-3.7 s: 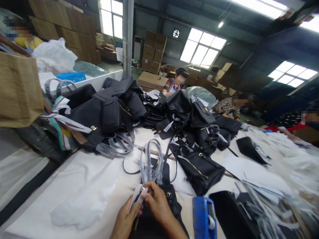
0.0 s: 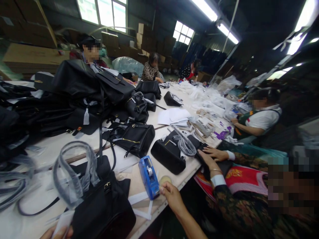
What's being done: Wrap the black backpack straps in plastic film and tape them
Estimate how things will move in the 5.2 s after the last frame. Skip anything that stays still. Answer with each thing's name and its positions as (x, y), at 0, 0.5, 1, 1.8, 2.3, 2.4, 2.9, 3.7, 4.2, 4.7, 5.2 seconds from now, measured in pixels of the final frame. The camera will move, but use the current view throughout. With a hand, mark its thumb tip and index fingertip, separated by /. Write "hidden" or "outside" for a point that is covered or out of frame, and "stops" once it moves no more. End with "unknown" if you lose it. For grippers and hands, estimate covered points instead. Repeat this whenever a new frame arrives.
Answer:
black backpack with plastic-wrapped handles: (100, 211) (100, 211) (100, 211) (100, 211) (100, 211) (100, 211) (103, 205) (100, 220) (102, 218) (102, 219) (99, 222)
white protective wrapping sheet: hidden hidden outside (35, 237) outside outside (37, 236) outside outside outside outside
right hand: (161, 187)/(162, 191) (160, 191)/(161, 195) (92, 216)/(91, 222) (59, 213)/(48, 209) (26, 222)/(27, 224) (28, 220)/(27, 226) (33, 223)/(34, 226) outside outside outside outside

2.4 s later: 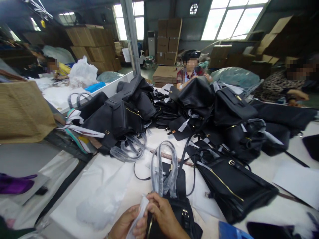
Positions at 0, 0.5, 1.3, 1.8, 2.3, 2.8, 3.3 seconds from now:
black backpack with plastic-wrapped handles: (177, 219) (176, 236) outside outside outside outside outside
white protective wrapping sheet: (140, 212) (148, 225) (135, 228) (136, 212) (136, 219) (135, 229) (137, 227)
left hand: (142, 209)/(146, 216) (156, 222)/(159, 224) (133, 224)/(143, 216) (135, 225)/(140, 215) (136, 226)/(143, 222) (132, 238)/(143, 224) (140, 236)/(146, 229)
right hand: (150, 206)/(147, 206) (150, 211)/(149, 211) (140, 232)/(141, 218) (137, 229)/(139, 212) outside/(141, 214) outside/(139, 220) outside/(140, 225)

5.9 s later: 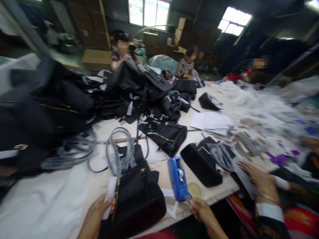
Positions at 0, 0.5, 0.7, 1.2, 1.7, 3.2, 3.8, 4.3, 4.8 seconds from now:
black backpack with plastic-wrapped handles: (136, 199) (131, 203) (134, 200) (121, 205) (121, 200) (127, 193) (127, 198) (134, 192) (140, 188)
white protective wrapping sheet: (110, 196) (106, 198) (107, 197) (101, 199) (95, 198) (96, 194) (99, 199) (105, 195) (111, 180)
left hand: (117, 199)/(116, 200) (110, 198)/(112, 200) (112, 197)/(114, 199) (107, 198)/(110, 199) (102, 199)/(105, 197) (101, 199)/(108, 187) (104, 196)/(109, 195) (111, 189)/(110, 195) (124, 185)/(123, 181)

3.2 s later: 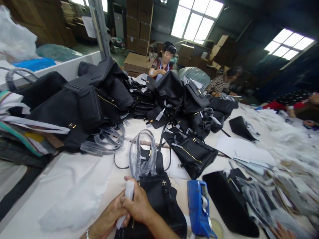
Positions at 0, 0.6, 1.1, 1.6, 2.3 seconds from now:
black backpack with plastic-wrapped handles: (156, 209) (154, 214) (157, 208) (165, 207) (163, 196)
white protective wrapping sheet: (127, 198) (130, 205) (132, 201) (141, 187) (136, 196)
left hand: (132, 206)/(136, 193) (134, 204)/(137, 204) (138, 196)/(134, 202) (153, 198)/(150, 192) (174, 195)/(168, 198)
right hand: (125, 201)/(127, 179) (176, 197)/(173, 189) (195, 194)/(196, 198) (181, 189)/(179, 190) (185, 172)/(180, 170)

